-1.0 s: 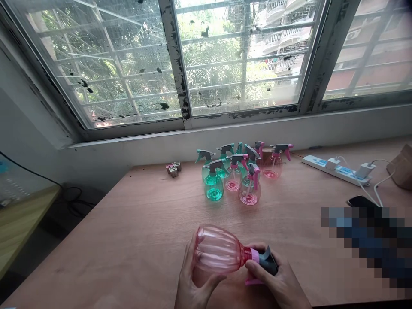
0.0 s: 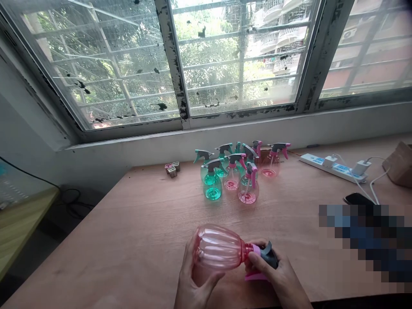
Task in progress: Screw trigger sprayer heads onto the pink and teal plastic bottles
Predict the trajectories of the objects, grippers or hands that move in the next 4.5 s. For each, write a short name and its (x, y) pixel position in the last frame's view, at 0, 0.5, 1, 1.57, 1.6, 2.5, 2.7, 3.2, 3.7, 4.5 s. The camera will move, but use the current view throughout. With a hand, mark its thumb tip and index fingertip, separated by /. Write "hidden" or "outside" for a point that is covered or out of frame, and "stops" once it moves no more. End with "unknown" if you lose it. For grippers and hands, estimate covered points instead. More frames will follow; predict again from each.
right hand: (249, 253)/(246, 254) (249, 255)/(246, 255) (246, 255)/(244, 252) (245, 259)/(243, 253) (245, 261)/(243, 254) (245, 255)/(244, 252) (244, 258)/(243, 254) (248, 259)/(247, 254) (246, 259)/(245, 254) (248, 257)/(247, 253)

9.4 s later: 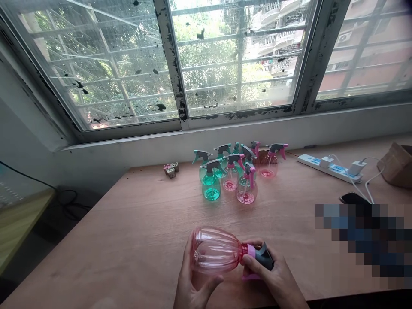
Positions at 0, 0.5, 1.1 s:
left hand: (218, 272)/(195, 234) (215, 266)/(196, 236) (215, 264)/(197, 234)

